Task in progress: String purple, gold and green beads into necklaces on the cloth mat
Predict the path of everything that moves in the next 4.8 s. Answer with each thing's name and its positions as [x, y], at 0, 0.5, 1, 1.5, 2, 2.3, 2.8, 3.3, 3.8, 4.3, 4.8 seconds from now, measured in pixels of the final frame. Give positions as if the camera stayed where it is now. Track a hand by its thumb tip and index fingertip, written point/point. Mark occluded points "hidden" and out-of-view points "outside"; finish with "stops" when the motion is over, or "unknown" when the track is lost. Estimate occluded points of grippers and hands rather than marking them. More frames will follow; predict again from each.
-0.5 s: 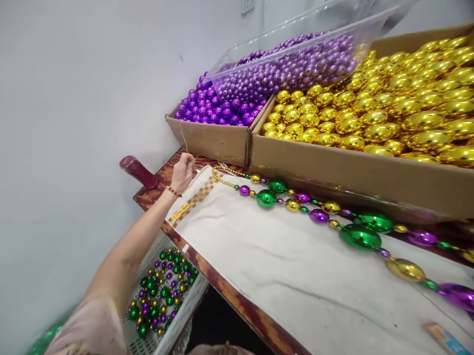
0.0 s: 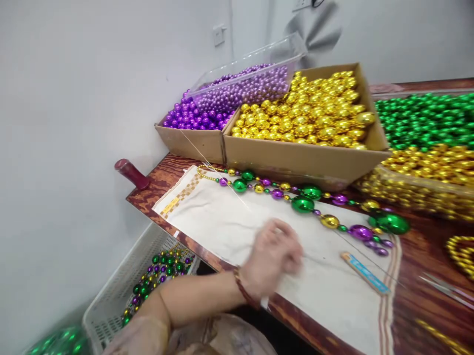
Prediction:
strand of small gold beads: [443, 337] outside outside outside outside outside outside [375, 342] [375, 310] [400, 334] [399, 333]
thin white thread: [218, 176] [213, 169] [225, 165] [213, 160] [207, 156] [211, 160] [223, 164] [203, 158] [218, 160] stops
left hand: [312, 242]/[292, 238] outside [382, 307]/[369, 303] [373, 297]/[362, 297] [362, 297]/[353, 300] [356, 303]/[348, 305] [364, 311]/[355, 316] [367, 315]/[352, 314] [369, 294]/[359, 292] [370, 299]/[358, 296] [353, 285]/[344, 289]

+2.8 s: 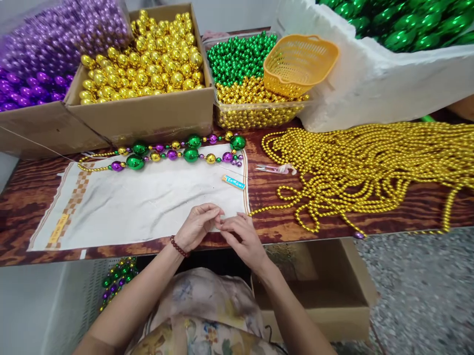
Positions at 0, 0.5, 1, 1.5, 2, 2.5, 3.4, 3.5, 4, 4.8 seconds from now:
strand of small gold beads: [263, 209] [226, 225] [223, 202] [241, 204] [241, 205] [242, 205] [248, 205] [248, 205] [221, 210] [233, 216]
thin white thread: [44, 147] [30, 149] [23, 144] [50, 146] [45, 147] [46, 149] [39, 148] [39, 147] [42, 149] [47, 155]
left hand: [221, 208]/[222, 213] [229, 207]/[225, 212] [223, 195]/[223, 197] [226, 198]/[225, 199] [219, 195]/[219, 200] [225, 201]/[222, 205] [224, 203]/[224, 208] [223, 201]/[223, 206] [224, 197]/[221, 203] [237, 203]/[235, 204]
right hand: [222, 230]/[219, 231] [232, 207]/[222, 208] [242, 186]/[242, 192] [225, 203]/[220, 205] [225, 197]/[222, 203] [224, 195]/[224, 202] [225, 201]/[224, 206] [225, 201]/[224, 205] [235, 187]/[239, 191] [245, 186]/[251, 191]

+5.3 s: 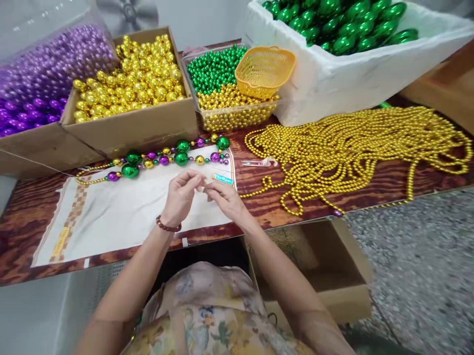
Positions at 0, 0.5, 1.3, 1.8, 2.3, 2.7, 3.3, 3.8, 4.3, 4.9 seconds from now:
strand of small gold beads: [248, 194] [251, 199] [194, 186] [162, 213] [129, 240] [134, 251] [142, 252] [138, 253] [138, 254] [134, 256]
thin white thread: [44, 166] [66, 175] [36, 173] [26, 170] [19, 169] [15, 168] [29, 165] [56, 171] [57, 171] [42, 172]
left hand: [202, 176]/[202, 180] [201, 206]/[200, 213] [145, 198]/[141, 209] unknown
right hand: [206, 192]/[202, 195] [201, 205]/[205, 205] [265, 165]/[262, 165] unknown

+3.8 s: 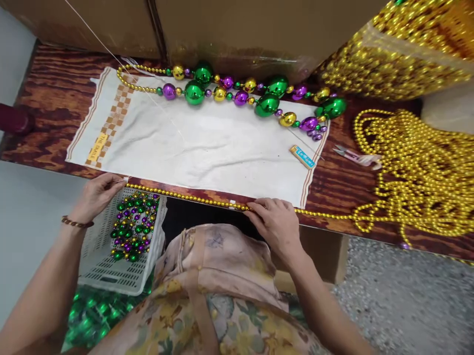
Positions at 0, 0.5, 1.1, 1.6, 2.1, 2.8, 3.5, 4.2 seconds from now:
strand of small gold beads: [181, 195] [180, 195] [178, 197] [183, 197] [180, 196] [185, 178] [203, 164] [169, 141]
thin white thread: [100, 41] [102, 42] [83, 31] [81, 26] [78, 19] outside outside outside
left hand: [126, 184]/[124, 184] [126, 184]/[124, 184] [127, 183]/[125, 185] [126, 182]/[124, 187] [125, 183]/[124, 186] [122, 161]/[118, 162] [294, 186]/[289, 193] [201, 164]/[188, 179]
right hand: [247, 209]/[247, 205] [234, 206]/[232, 205] [234, 206]/[233, 209] [231, 204]/[232, 209] [230, 204]/[230, 208] [249, 199]/[241, 198] [329, 178]/[319, 186] [334, 162]/[325, 166]

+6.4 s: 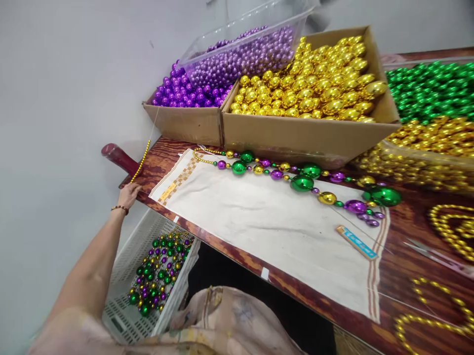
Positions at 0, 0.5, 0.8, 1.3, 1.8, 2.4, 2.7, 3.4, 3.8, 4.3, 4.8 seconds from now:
strand of small gold beads: [141, 163] [166, 167] [198, 174] stops
thin white thread: [411, 307] [366, 299] [334, 293] [266, 282] [245, 277] [252, 270] [262, 281] [279, 294] [282, 295] [240, 270] [223, 265]
small pink thread snips: [441, 259] [441, 259] [441, 259] [441, 259] [441, 259] [473, 266] outside outside [392, 286] [374, 271] [311, 241]

